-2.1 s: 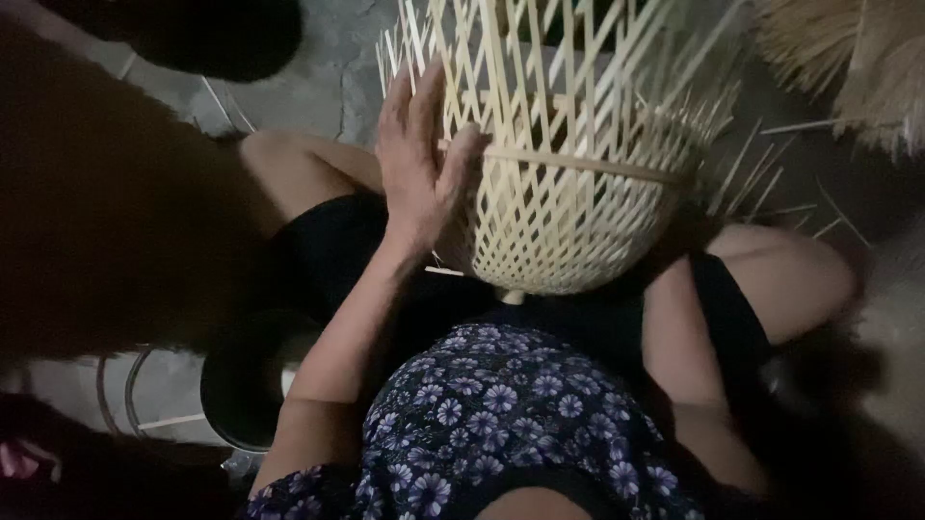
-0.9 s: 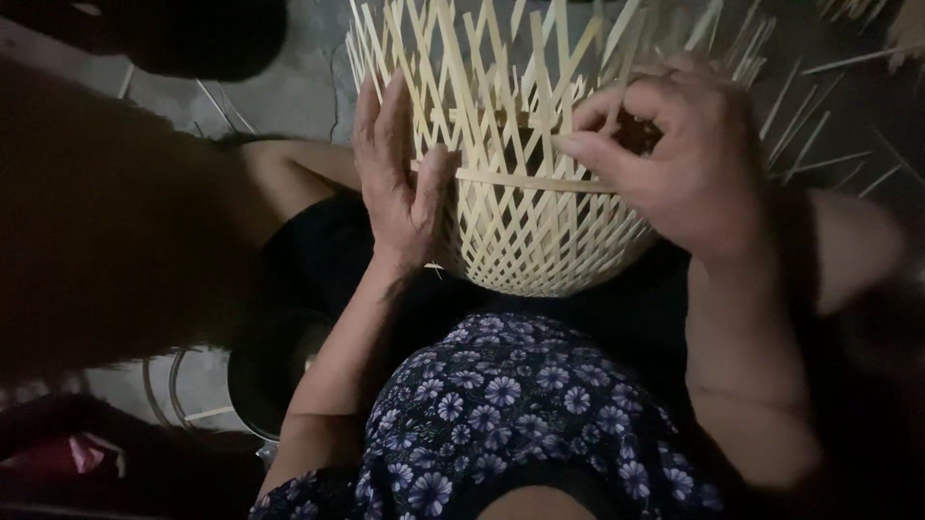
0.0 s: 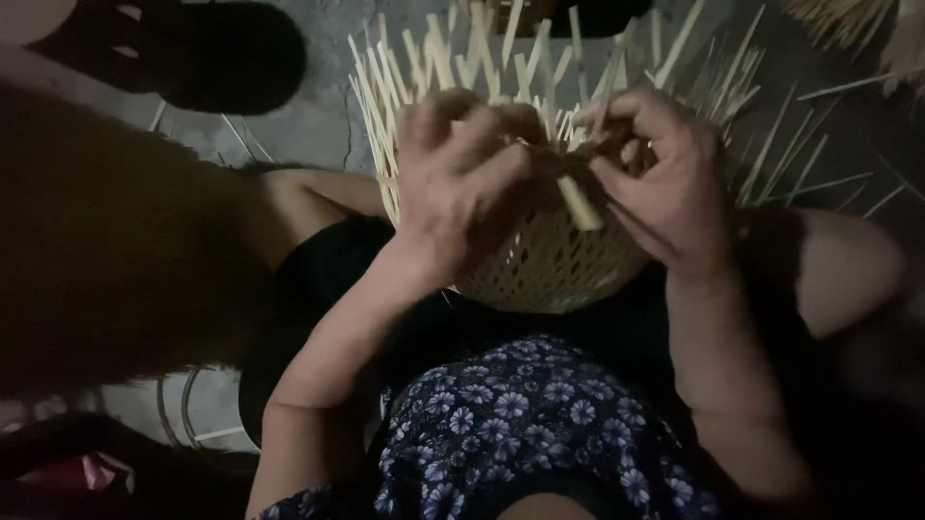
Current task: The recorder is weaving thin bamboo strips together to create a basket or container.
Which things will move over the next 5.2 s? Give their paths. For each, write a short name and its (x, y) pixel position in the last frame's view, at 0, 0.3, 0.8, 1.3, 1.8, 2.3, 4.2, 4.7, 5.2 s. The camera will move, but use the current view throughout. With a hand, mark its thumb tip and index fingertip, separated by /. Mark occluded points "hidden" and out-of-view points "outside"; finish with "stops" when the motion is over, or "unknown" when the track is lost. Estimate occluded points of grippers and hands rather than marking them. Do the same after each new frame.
woven bamboo basket: (546, 188) (543, 194) (540, 189) (541, 187) (550, 184) (542, 183) (498, 192) (522, 197) (545, 187)
left hand: (547, 164)/(536, 145) (551, 152)/(557, 96) (531, 174)/(555, 112) (546, 151)/(555, 108) (552, 142)/(581, 97) (543, 140)/(587, 95) (456, 93)/(480, 32) (347, 163)/(384, 142) (391, 177)/(413, 164)
right hand: (578, 151)/(587, 138) (610, 176)/(626, 156) (610, 138)/(627, 136) (615, 148)/(631, 133) (640, 157)/(653, 144) (702, 114)/(706, 100) (717, 145)/(701, 127) (762, 148)/(742, 125) (737, 131)/(724, 127)

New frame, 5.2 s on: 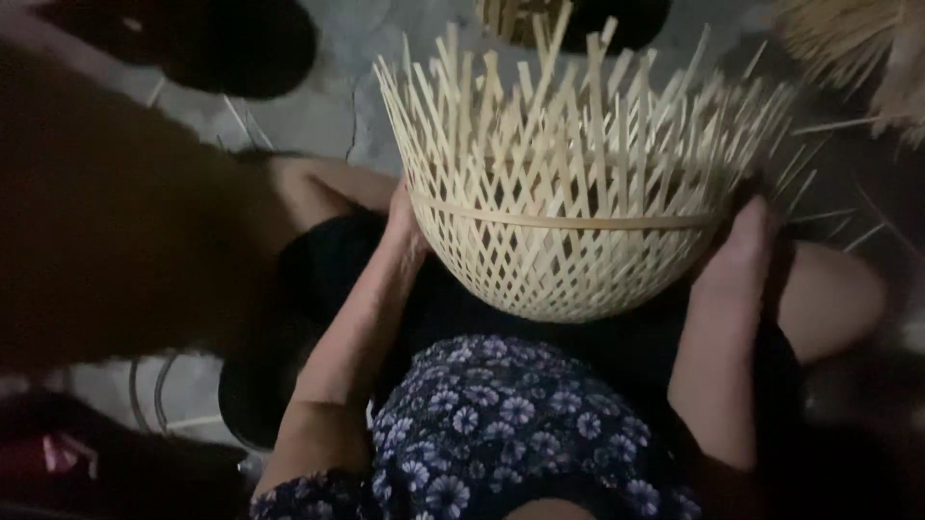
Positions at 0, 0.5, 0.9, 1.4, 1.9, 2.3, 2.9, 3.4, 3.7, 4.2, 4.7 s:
woven bamboo basket: (567, 199) (563, 228) (550, 231) (544, 238) (546, 242) (558, 242) (573, 234) stops
left hand: (415, 161)/(437, 152) (425, 162)/(425, 138) (510, 204)/(499, 170) (541, 219)/(535, 164) (549, 234)/(545, 192) (569, 242)/(568, 202) (584, 244)/(599, 220) (578, 253)/(577, 243) (570, 218)/(594, 175) (593, 229)/(613, 160) (588, 239)/(607, 215)
right hand: (765, 180)/(749, 173) (652, 195)/(657, 177) (554, 206)/(582, 172) (561, 233)/(571, 218) (574, 218)/(585, 195) (605, 230)/(612, 221) (610, 215)/(660, 164) (596, 237)/(606, 215) (612, 249)/(626, 230) (635, 260)/(649, 250) (635, 229)/(650, 207)

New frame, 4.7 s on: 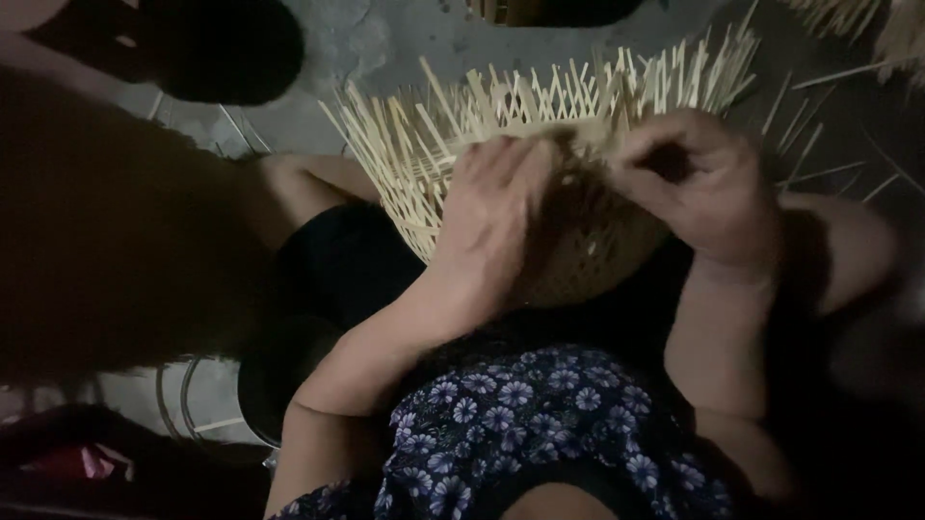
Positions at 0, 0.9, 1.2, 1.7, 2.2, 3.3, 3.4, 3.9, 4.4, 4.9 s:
woven bamboo basket: (538, 192) (547, 190) (542, 187) (546, 189) (516, 195) (525, 202) (519, 204) stops
left hand: (558, 197)/(570, 168) (561, 197)/(583, 155) (563, 165)/(582, 115) (581, 157)/(606, 114) (337, 156)/(292, 123) (495, 223)/(478, 207) (514, 221)/(492, 205) (526, 220)/(501, 205) (528, 225)/(507, 206) (523, 250)/(513, 196)
right hand: (605, 178)/(615, 153) (611, 180)/(620, 159) (632, 176)/(637, 153) (655, 161)/(650, 129) (749, 123)/(756, 101) (564, 169)/(588, 120) (554, 172)/(578, 118) (542, 183)/(560, 154) (535, 168)/(561, 164) (537, 182)/(566, 174)

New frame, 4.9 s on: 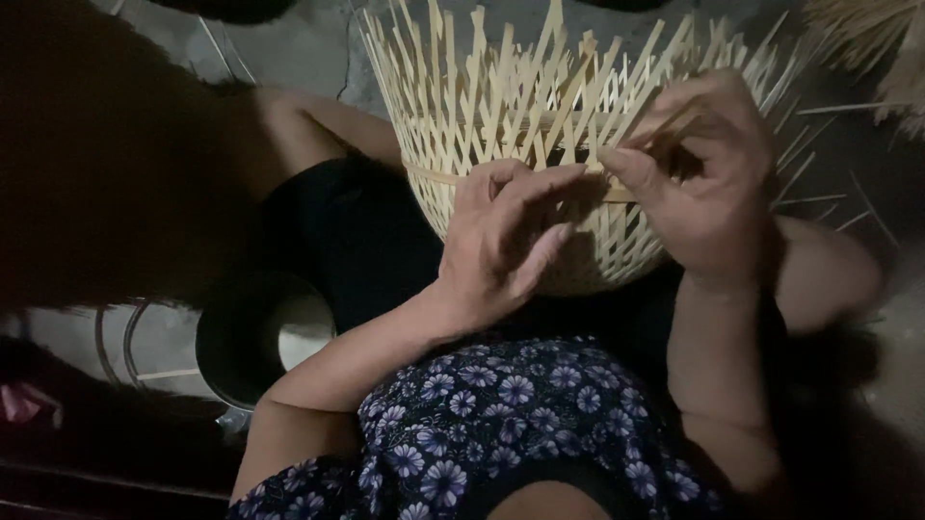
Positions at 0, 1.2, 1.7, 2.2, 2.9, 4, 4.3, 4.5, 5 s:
woven bamboo basket: (567, 170) (576, 163) (584, 163) (583, 162) (574, 166) stops
left hand: (560, 229)/(568, 169) (595, 348)/(579, 199) (595, 371)/(577, 207) (587, 358)/(585, 209) (591, 334)/(590, 202) (576, 109)/(614, 12) (614, 119)/outside (624, 114)/(640, 44) (598, 127)/(618, 63)
right hand: (596, 157)/(627, 153) (598, 149)/(629, 137) (600, 144)/(629, 138) (611, 133)/(642, 134) (622, 129)/(647, 137) (623, 140)/(643, 128) (612, 146)/(638, 129) (624, 151)/(643, 135) (634, 165)/(660, 154)

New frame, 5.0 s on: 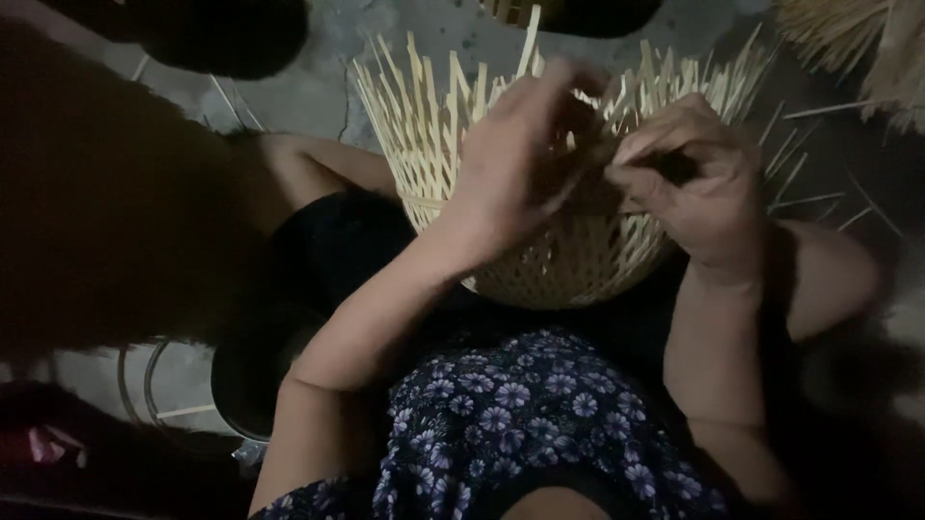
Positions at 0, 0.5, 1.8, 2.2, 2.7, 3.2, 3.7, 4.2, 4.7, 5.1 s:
left hand: (569, 144)/(580, 86) (548, 150)/(582, 63) (557, 256)/(560, 179) (541, 222)/(565, 184) (562, 182)/(589, 148) (572, 161)/(551, 118) (573, 140)/(535, 123) (564, 139)/(533, 123) (556, 154)/(529, 142) (541, 166)/(530, 154)
right hand: (606, 177)/(627, 165) (623, 139)/(668, 57) (628, 132)/(653, 151) (651, 134)/(664, 114) (615, 221)/(633, 167) (618, 233)/(641, 197) (597, 246)/(622, 202) (593, 250)/(616, 198) stops

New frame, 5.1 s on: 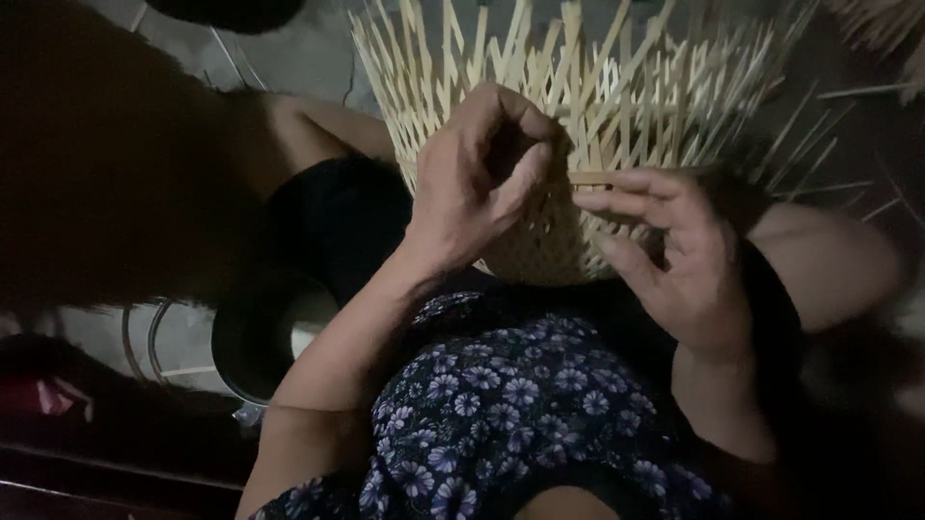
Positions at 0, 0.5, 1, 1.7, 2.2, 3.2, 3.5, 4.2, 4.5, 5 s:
woven bamboo basket: (564, 159) (562, 163) (562, 167) (557, 163) (554, 165) (553, 175) (551, 174) (546, 175) (550, 177) (560, 176)
left hand: (541, 145)/(529, 131) (559, 126)/(543, 67) (562, 114)/(541, 93) (572, 115)/(547, 96) (554, 122)/(529, 100) (549, 149)/(532, 131) (548, 158)/(540, 136) (557, 166)/(559, 116) (585, 138)/(598, 80) (581, 149)/(613, 62)
right hand: (598, 234)/(616, 179) (600, 244)/(616, 188) (601, 244)/(622, 186) (601, 243)/(626, 181) (593, 251)/(596, 199) (602, 138)/(610, 118) (581, 134)/(595, 109) (684, 61)/(683, 31) (633, 123)/(648, 90) (634, 160)/(654, 147)

